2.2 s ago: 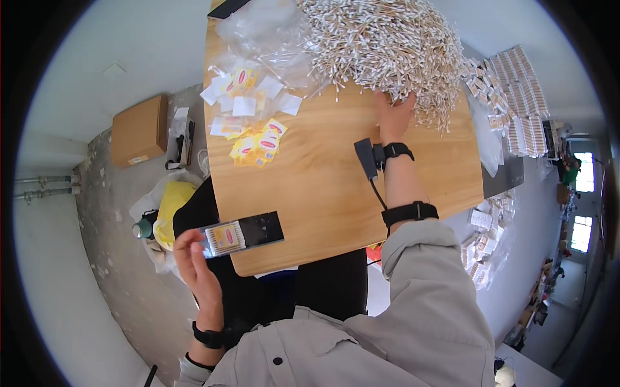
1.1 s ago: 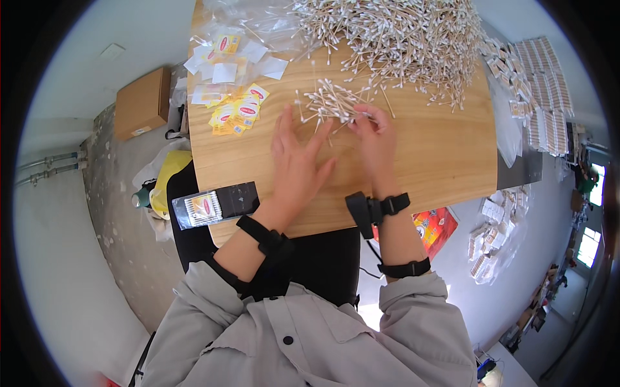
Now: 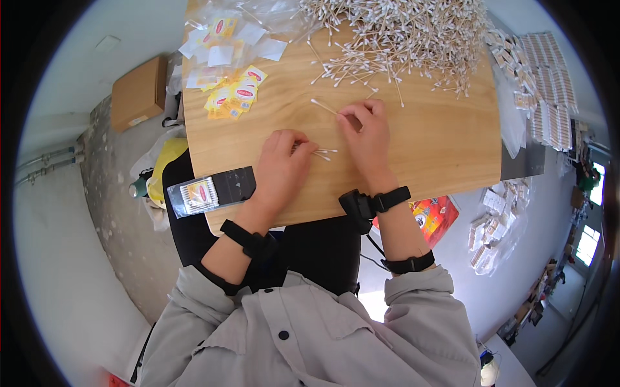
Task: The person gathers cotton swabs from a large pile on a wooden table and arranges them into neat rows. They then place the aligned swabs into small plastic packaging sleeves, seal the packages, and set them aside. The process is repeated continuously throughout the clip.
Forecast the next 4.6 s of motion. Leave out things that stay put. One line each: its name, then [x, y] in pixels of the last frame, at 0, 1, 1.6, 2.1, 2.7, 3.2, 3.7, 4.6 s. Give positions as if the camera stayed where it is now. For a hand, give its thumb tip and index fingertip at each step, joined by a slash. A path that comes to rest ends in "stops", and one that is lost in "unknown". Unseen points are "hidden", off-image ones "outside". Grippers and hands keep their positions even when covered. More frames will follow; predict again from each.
bunch of cotton swabs: [312, 151] [310, 143] [309, 145] [309, 144] [308, 155] stops
left hand: [305, 156]/[313, 144] [335, 190]/[324, 134] [332, 191]/[319, 136] [335, 188]/[320, 128] [327, 201]/[312, 142] [321, 198]/[321, 138] [325, 198]/[311, 142] [309, 195]/[274, 137]
right hand: [337, 120]/[342, 114] [345, 112]/[346, 106] [339, 107]/[337, 97] [358, 114]/[361, 101] [333, 130]/[334, 114] [336, 150]/[339, 140] [332, 164]/[337, 160] [354, 153]/[357, 137]

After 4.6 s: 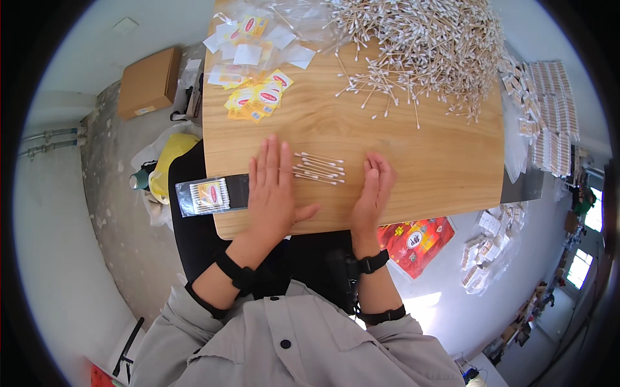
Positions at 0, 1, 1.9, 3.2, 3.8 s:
right hand: [368, 169]/[371, 154] [376, 125]/[394, 118] [346, 147]/[346, 143] [380, 120]/[395, 108] [340, 140]/[337, 134]

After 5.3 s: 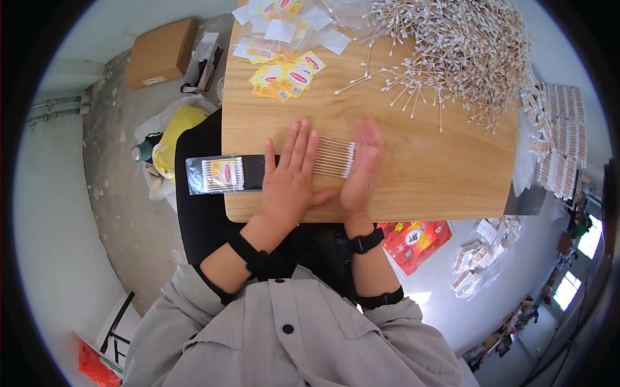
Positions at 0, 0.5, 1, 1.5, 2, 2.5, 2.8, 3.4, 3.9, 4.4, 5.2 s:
clear plastic swab sleeve with yellow label: [221, 174] [221, 174] [221, 174] [221, 174] [221, 174] [221, 174] [221, 174] [221, 174] [221, 174] [229, 168] [234, 168]
bunch of cotton swabs: [329, 157] [316, 163] [297, 168] [283, 170] [284, 170] [282, 169] [279, 168] [271, 168] stops
left hand: [330, 193]/[311, 130] [325, 198]/[303, 142] [302, 192]/[288, 148] [297, 201]/[276, 151] [300, 201]/[275, 150] [304, 204]/[272, 149] [301, 203]/[272, 151] [258, 188]/[232, 141] [295, 212]/[271, 158] [201, 156]/[193, 150] [206, 154]/[198, 149]
right hand: [373, 148]/[369, 123] [354, 152]/[347, 127] [321, 155]/[317, 131] [311, 155]/[300, 133] [336, 156]/[325, 132] [316, 144]/[329, 120] [303, 142]/[303, 115] [295, 136]/[297, 115] [294, 138]/[296, 116] stops

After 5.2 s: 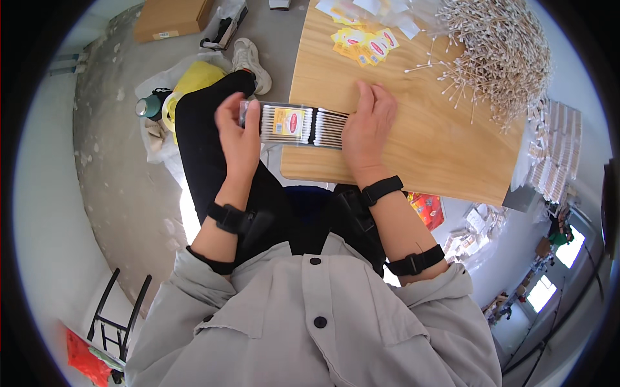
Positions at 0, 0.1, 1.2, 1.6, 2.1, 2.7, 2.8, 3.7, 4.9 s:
clear plastic swab sleeve with yellow label: [286, 123] [287, 123] [289, 125] [291, 125] [291, 124] [270, 130] [268, 130] [280, 124] [280, 124]
bunch of cotton swabs: [331, 129] [332, 129] [322, 129] [306, 127] [306, 125] hidden hidden hidden hidden
bunch of cotton swabs: hidden hidden hidden hidden hidden hidden hidden [388, 109] [406, 137]
left hand: [257, 102]/[245, 97] [284, 115]/[266, 87] [261, 99]/[270, 110] [265, 99]/[270, 114] [259, 100]/[273, 117] [233, 111]/[241, 110] [227, 115]/[232, 110] [388, 157]/[393, 104] [397, 176]/[416, 125]
right hand: [360, 104]/[362, 84] [359, 105]/[362, 85] [349, 102]/[352, 80] [335, 104]/[340, 78] [343, 116]/[342, 96] [339, 99]/[352, 86] [362, 92]/[376, 81] [438, 100]/[451, 94] [448, 109]/[453, 103]

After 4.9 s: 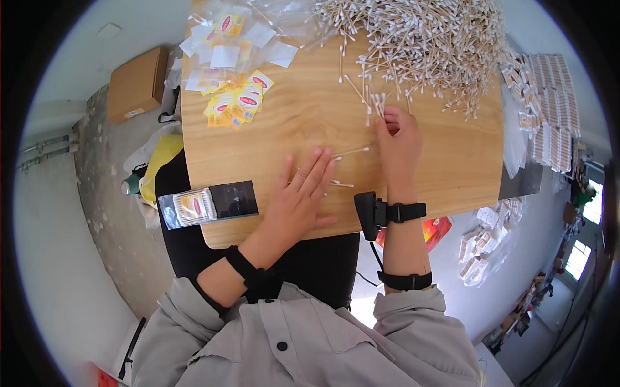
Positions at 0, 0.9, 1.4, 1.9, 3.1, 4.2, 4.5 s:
bunch of cotton swabs: [326, 174] [319, 164] [319, 167] [319, 168] [319, 170] [309, 167] [311, 165]
left hand: [331, 218]/[330, 159] [317, 190]/[313, 143] [323, 221]/[312, 160] [328, 220]/[313, 157] [329, 230]/[316, 168] [326, 223]/[303, 161] [330, 217]/[303, 153]
right hand: [376, 120]/[381, 110] [351, 125]/[355, 114] [350, 162]/[349, 146] [346, 163]/[348, 149] [362, 155]/[366, 146] [330, 149]/[325, 142] [340, 152]/[339, 144]

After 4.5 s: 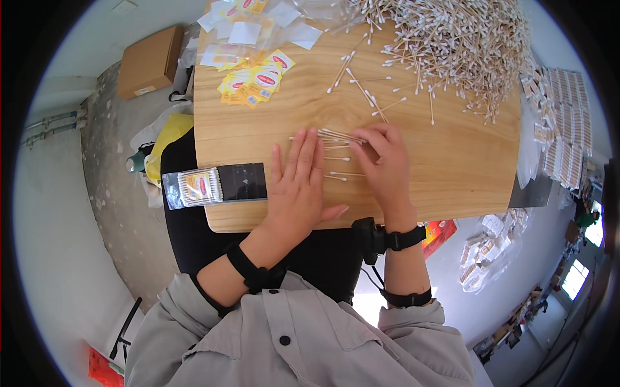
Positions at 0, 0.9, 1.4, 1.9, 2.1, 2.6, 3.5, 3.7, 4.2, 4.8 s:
bunch of cotton swabs: [326, 152] [330, 155] [330, 157] [331, 156] [330, 155] [331, 155] [341, 154] [340, 153] [335, 150] [327, 153]
left hand: [341, 208]/[320, 139] [337, 209]/[338, 137] unknown
right hand: [357, 141]/[358, 133] [360, 145]/[367, 136] [359, 148]/[365, 141] [358, 145]/[365, 141] [359, 145]/[366, 141] [361, 146]/[369, 139] [404, 147]/[400, 131] [393, 154]/[386, 130] [395, 148]/[384, 121] [401, 127]/[410, 113]

